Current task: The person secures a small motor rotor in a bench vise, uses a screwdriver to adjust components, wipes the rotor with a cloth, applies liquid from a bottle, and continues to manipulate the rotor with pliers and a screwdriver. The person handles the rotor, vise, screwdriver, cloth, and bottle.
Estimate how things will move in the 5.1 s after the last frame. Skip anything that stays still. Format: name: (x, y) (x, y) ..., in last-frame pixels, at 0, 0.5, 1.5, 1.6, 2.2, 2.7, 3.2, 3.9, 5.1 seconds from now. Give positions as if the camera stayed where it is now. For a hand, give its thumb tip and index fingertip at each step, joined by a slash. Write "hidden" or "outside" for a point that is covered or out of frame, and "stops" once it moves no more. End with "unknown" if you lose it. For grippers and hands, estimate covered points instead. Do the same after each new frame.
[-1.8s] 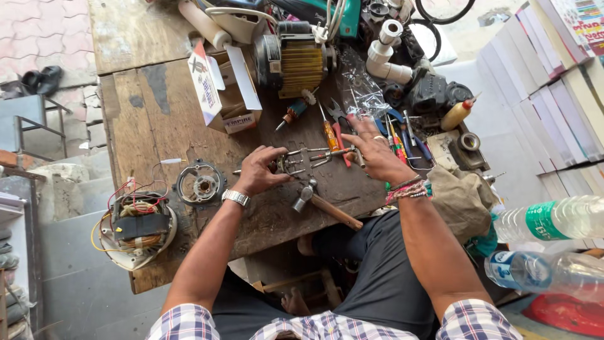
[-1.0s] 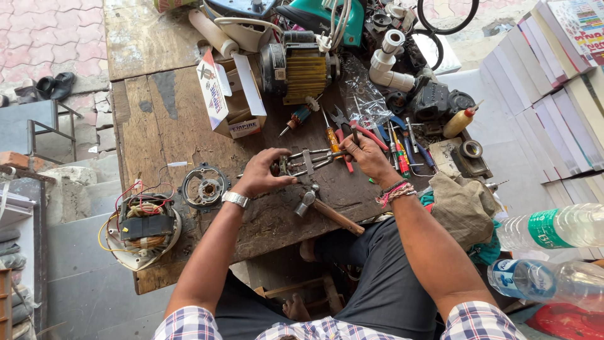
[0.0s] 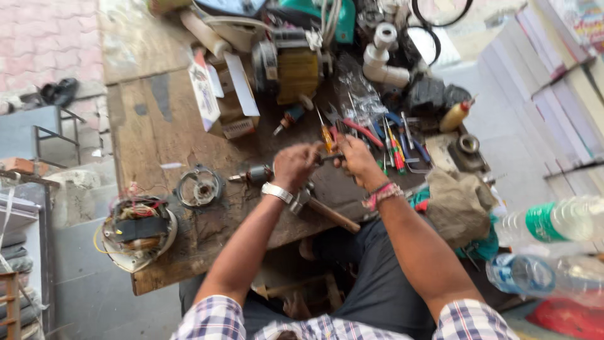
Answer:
small motor rotor with end bracket: (261, 174) (274, 172) (275, 165) (277, 163) (273, 161) (272, 164) (273, 167) (294, 158) (293, 164)
metal bearing puller with T-handle: (327, 158) (327, 159) (324, 155) (323, 155) (318, 155) (318, 158) (319, 160) (325, 144) (304, 146)
left hand: (317, 143)/(313, 151) (310, 142)/(301, 163) (310, 156)/(300, 148) (314, 173)/(302, 147) (302, 171)/(295, 149) (301, 176)/(293, 153) (303, 177)/(293, 156) (307, 175)/(309, 150) (302, 159)/(301, 156)
right hand: (339, 133)/(332, 143) (353, 132)/(349, 145) (350, 130)/(346, 140) (349, 132)/(347, 138) (345, 131)/(348, 135) (345, 137)/(351, 132) (346, 136)/(351, 133) (365, 126)/(353, 114) (308, 134)/(310, 126)

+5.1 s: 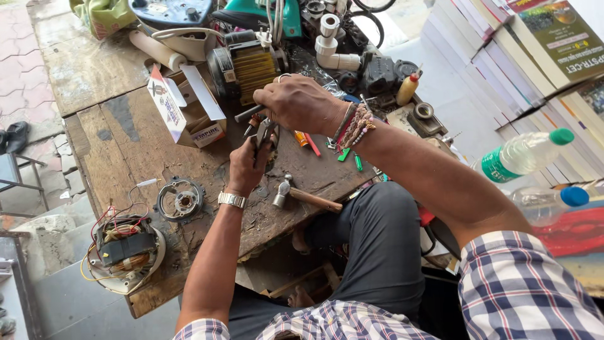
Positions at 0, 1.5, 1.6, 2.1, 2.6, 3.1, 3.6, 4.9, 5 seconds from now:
small motor rotor with end bracket: (260, 151) (260, 165) (256, 166) (255, 170) (252, 171) (252, 172) (251, 174) (259, 161) (259, 161)
metal bearing puller with T-handle: (264, 127) (292, 138) (286, 140) (281, 136) (276, 141) (277, 142) (279, 146) (290, 140) (289, 140)
ball-peen hammer with wooden handle: (306, 197) (306, 197) (306, 197) (306, 192) (301, 149) (291, 148) (300, 151) (318, 185) (318, 185)
left hand: (267, 144)/(265, 141) (267, 163)/(265, 144) (261, 167)/(263, 148) (276, 166)/(255, 147) stops
right hand: (265, 112)/(265, 103) (312, 112)/(324, 87) (308, 141)/(317, 118) (305, 199)/(305, 186) (289, 155)/(290, 140) (283, 153)/(282, 136) (292, 157)/(292, 146) (301, 103)/(311, 110) (297, 105)/(309, 110)

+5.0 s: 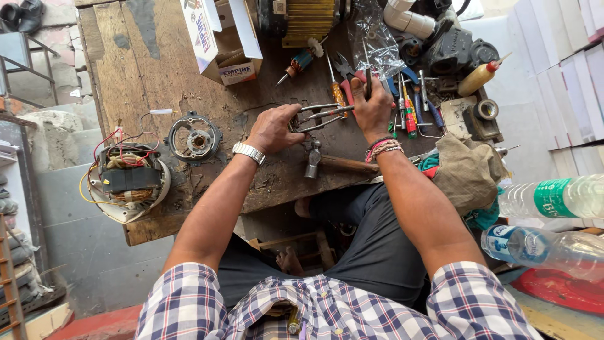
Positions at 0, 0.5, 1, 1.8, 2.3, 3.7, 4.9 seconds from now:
metal bearing puller with T-handle: (327, 113) (329, 120) (326, 115) (326, 112) (309, 94) (296, 103) (295, 103)
left hand: (302, 136)/(300, 109) (306, 140)/(302, 118) (302, 138)/(294, 119) (304, 136)/(294, 109) (319, 121)/(295, 94) (310, 124)/(287, 104) (310, 125)/(286, 106)
right hand: (349, 75)/(359, 84) (365, 121)/(361, 107) (366, 108)/(359, 105) (352, 97)/(356, 77) (313, 83)/(306, 31) (299, 90)/(295, 31) (295, 93)/(289, 33)

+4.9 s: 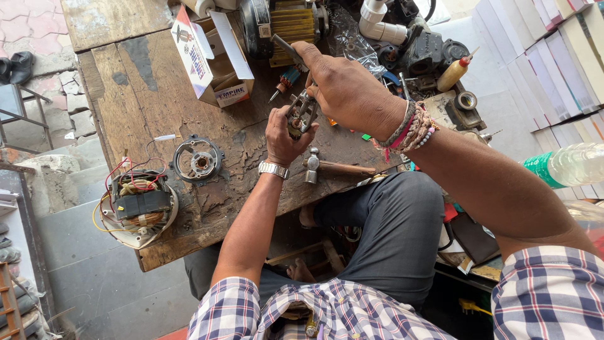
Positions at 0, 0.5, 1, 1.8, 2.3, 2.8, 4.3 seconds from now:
right hand: (308, 91)/(300, 39) (309, 89)/(300, 38) (310, 90)/(300, 39) (309, 91)/(296, 41) (313, 86)/(300, 37) (311, 91)/(298, 43) (341, 67)/(299, 51)

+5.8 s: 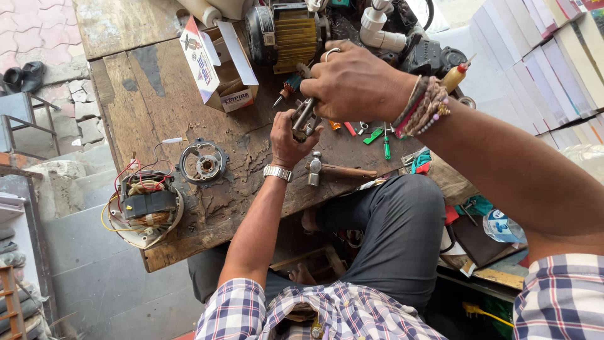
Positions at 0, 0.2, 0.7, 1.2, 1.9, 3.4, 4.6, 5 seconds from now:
small motor rotor with end bracket: (300, 132) (300, 134) hidden hidden hidden hidden hidden (298, 147)
metal bearing puller with T-handle: (307, 111) (306, 115) (300, 118) (292, 121) (277, 128) (286, 105) (282, 82) (301, 121)
left hand: (322, 129)/(298, 112) (322, 131)/(298, 113) (292, 103)/(307, 112) (296, 104)/(304, 105) (277, 106)/(292, 116) (292, 92)/(304, 93) (287, 89)/(301, 101) (255, 97)/(285, 98)
right hand: (321, 103)/(325, 98) (319, 113)/(311, 109) (310, 116)/(303, 116) (299, 108)/(303, 107) (291, 115)/(291, 114) (302, 117)/(291, 96) (291, 87)/(308, 85) (286, 86)/(305, 91)

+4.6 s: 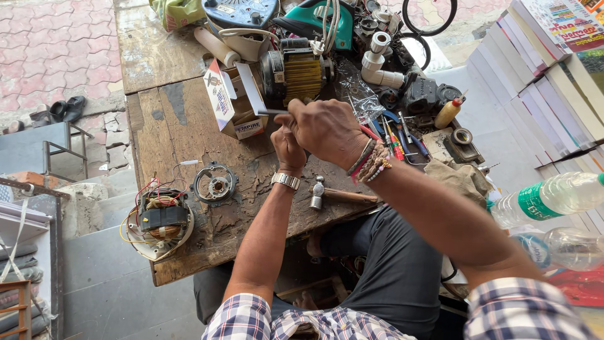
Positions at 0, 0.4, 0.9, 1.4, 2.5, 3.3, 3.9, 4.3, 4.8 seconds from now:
small motor rotor with end bracket: hidden (294, 170) (295, 169) hidden hidden hidden (296, 160) (291, 151) (288, 154)
metal bearing puller with T-handle: (281, 114) (297, 147) (298, 147) (298, 126) (289, 123) (285, 132) (306, 134) (304, 134) (284, 138)
left hand: (286, 120)/(300, 131) (259, 126)/(286, 128) (263, 121)/(294, 130) (287, 114)/(304, 129) (302, 129)/(311, 126) (304, 118)/(314, 124) (256, 127)/(273, 126) (307, 150)/(289, 124) (309, 159)/(285, 131)
right hand: (287, 118)/(302, 116) (284, 117)/(301, 121) (289, 116)/(300, 119) (306, 112)/(283, 100) (304, 142)/(313, 138) (297, 116)/(309, 127) (309, 123)/(321, 120) (305, 134)/(308, 125) (415, 190)/(429, 163)

